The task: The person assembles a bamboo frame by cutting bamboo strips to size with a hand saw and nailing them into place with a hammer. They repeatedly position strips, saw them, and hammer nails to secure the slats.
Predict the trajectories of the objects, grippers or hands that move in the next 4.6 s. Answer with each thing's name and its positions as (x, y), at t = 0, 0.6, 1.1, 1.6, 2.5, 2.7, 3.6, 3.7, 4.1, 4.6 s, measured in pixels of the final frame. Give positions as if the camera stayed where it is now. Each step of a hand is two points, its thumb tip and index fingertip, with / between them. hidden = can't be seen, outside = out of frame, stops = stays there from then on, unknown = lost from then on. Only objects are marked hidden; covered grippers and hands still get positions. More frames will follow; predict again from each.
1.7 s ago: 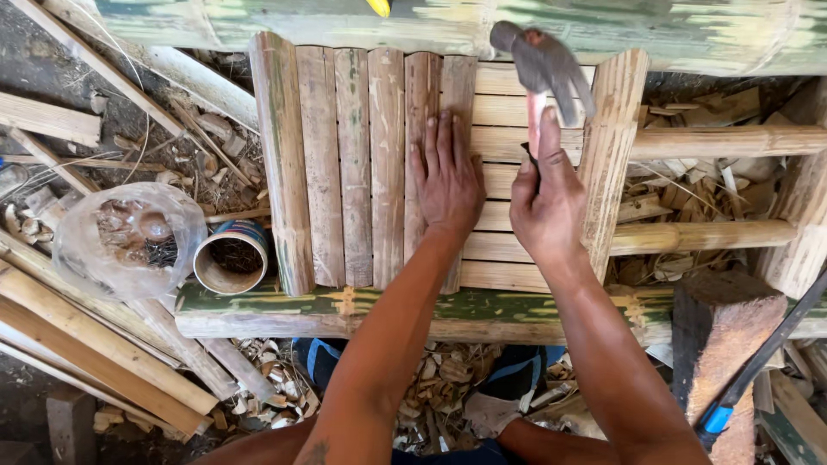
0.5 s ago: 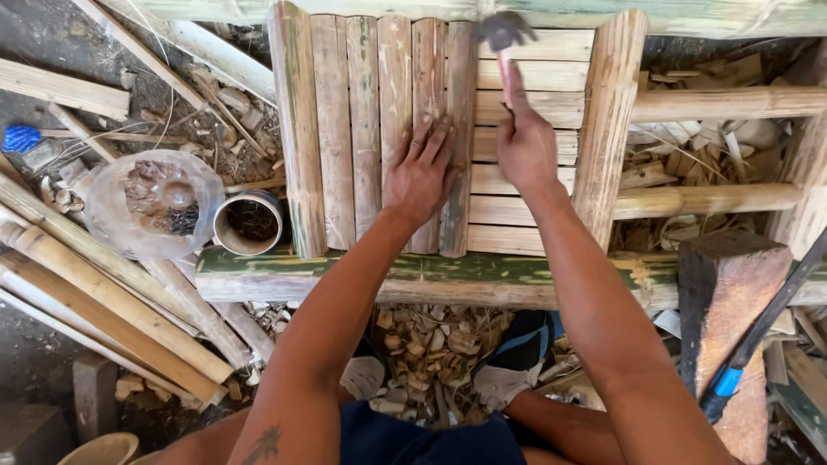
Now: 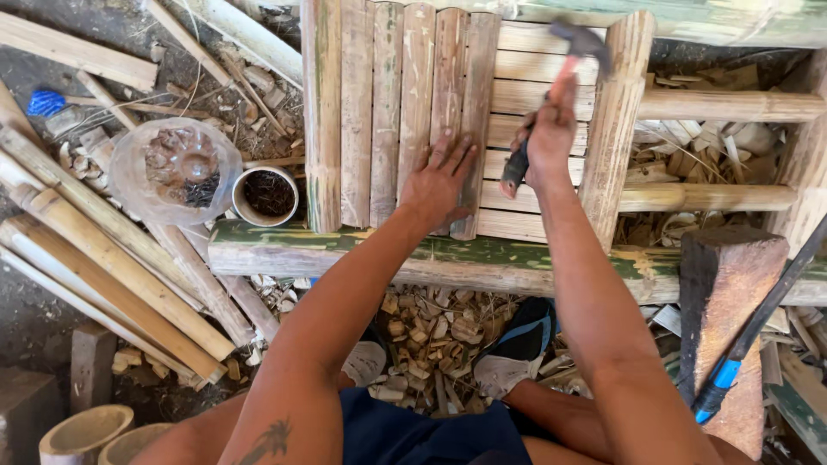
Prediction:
claw hammer with orange and black handle: (552, 101) (520, 55) (470, 189) (456, 229) stops
yellowish-green bamboo strip: (101, 213) (101, 213) (101, 213) (101, 213) (101, 213) (101, 213) (83, 190) (113, 160) (362, 178) (560, 204)
wide tan split bamboo slat: (123, 271) (123, 271) (123, 271) (150, 260) (107, 293) stops
left hand: (467, 216)/(471, 145) (465, 194)/(473, 146) (327, 164)/(321, 143) (265, 274)/(259, 268) (261, 260)/(232, 244) (247, 257)/(213, 238) (115, 220)/(99, 179) (119, 172)/(99, 144) (387, 215)/(413, 141) (541, 216)/(569, 227)
right hand: (538, 93)/(548, 69) (522, 92)/(533, 37) (475, 186)/(483, 174) (353, 285)/(344, 270) (352, 310)/(346, 295) (353, 308)/(348, 293) (349, 302)/(340, 284) (358, 296)/(349, 277) (549, 273)/(560, 252) (548, 279)/(565, 253)

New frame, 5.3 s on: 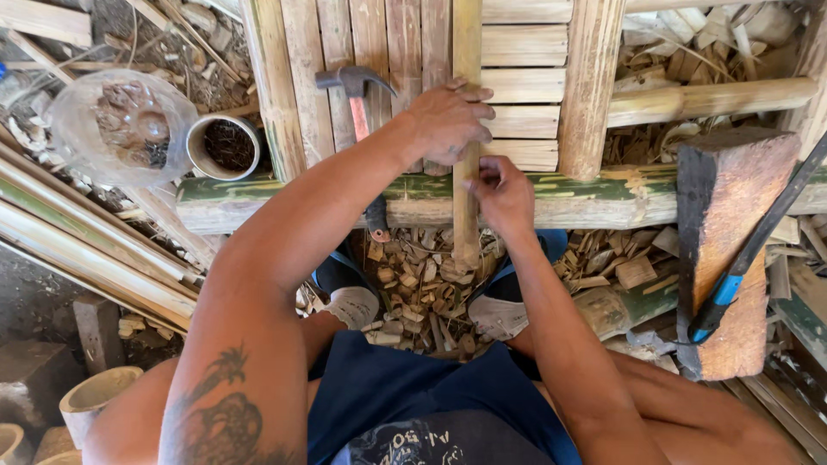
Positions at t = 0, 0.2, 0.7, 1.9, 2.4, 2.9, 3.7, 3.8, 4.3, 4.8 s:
yellowish-green bamboo strip: (467, 116) (470, 120) (464, 117) (719, 146) (744, 156) (802, 227) outside (778, 253) (496, 73) (481, 69)
machete with blue and black handle: (762, 232) (762, 232) (762, 232) outside (813, 161) outside outside outside (787, 229) (787, 229)
left hand: (456, 156)/(483, 145) (471, 169)/(481, 149) (462, 180)/(471, 151) (764, 177)/(718, 147) (742, 182)/(743, 122) (692, 237)/(684, 216) (691, 246)/(699, 217) (700, 250)/(700, 225) (479, 96)/(476, 63) (461, 143)/(473, 73)
right hand: (466, 183)/(481, 166) (511, 145)/(512, 137) (543, 126)/(539, 120) (747, 240)/(785, 226) (742, 226)/(753, 228) (813, 238)/outside (798, 246)/(815, 255) (775, 247)/(796, 254) (688, 203)/(695, 180) (471, 157)/(496, 116)

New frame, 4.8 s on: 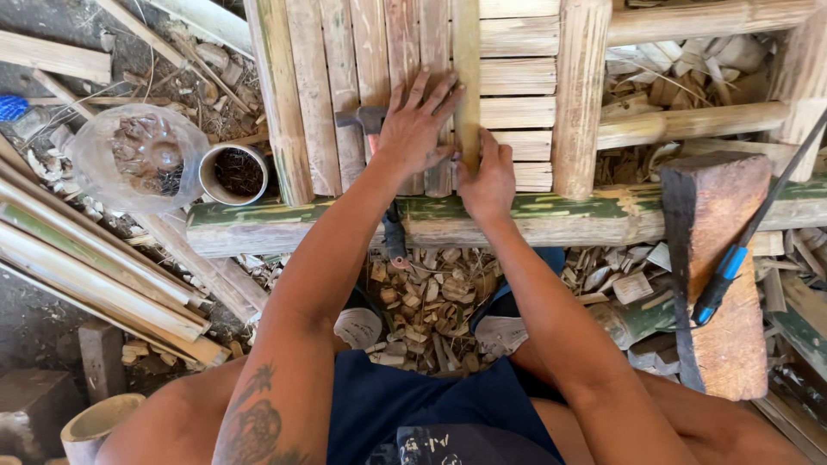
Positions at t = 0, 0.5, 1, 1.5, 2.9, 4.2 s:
claw hammer with orange and black handle: (377, 155) (377, 155) (397, 163) (415, 158) (539, 218) (517, 208)
yellowish-green bamboo strip: (467, 84) (464, 100) (471, 91) (471, 91) (468, 96) (473, 105)
left hand: (451, 154)/(460, 87) (449, 156)/(457, 89) (362, 121)/(362, 108) (279, 152)/(284, 154) (476, 186)/(476, 181) (480, 194)/(481, 144)
right hand: (461, 167)/(483, 128) (452, 174)/(479, 133) (396, 196)/(413, 167) (404, 186)/(417, 167) (535, 243)/(553, 202) (523, 244)/(523, 189)

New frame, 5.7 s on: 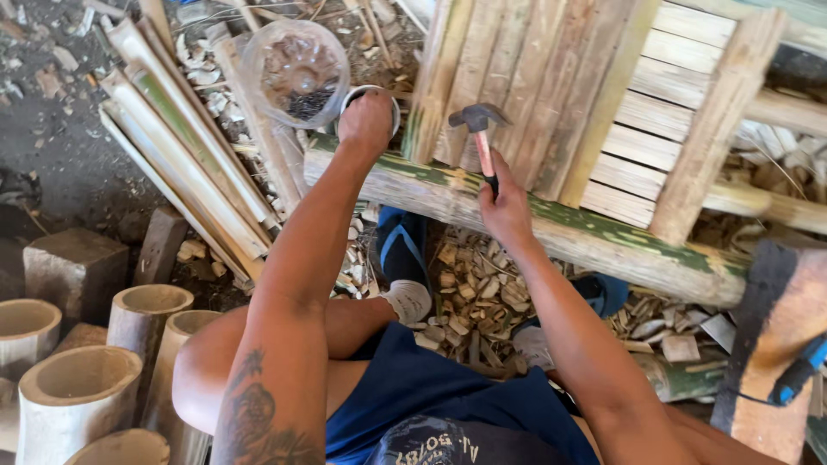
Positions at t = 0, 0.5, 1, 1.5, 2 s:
claw hammer with orange and black handle: (486, 161) (491, 151) (492, 157) (500, 159) (503, 160)
left hand: (383, 110)/(384, 106) (381, 110)/(381, 114) (380, 106)/(384, 97) (371, 109)/(369, 107) (374, 126)/(371, 122)

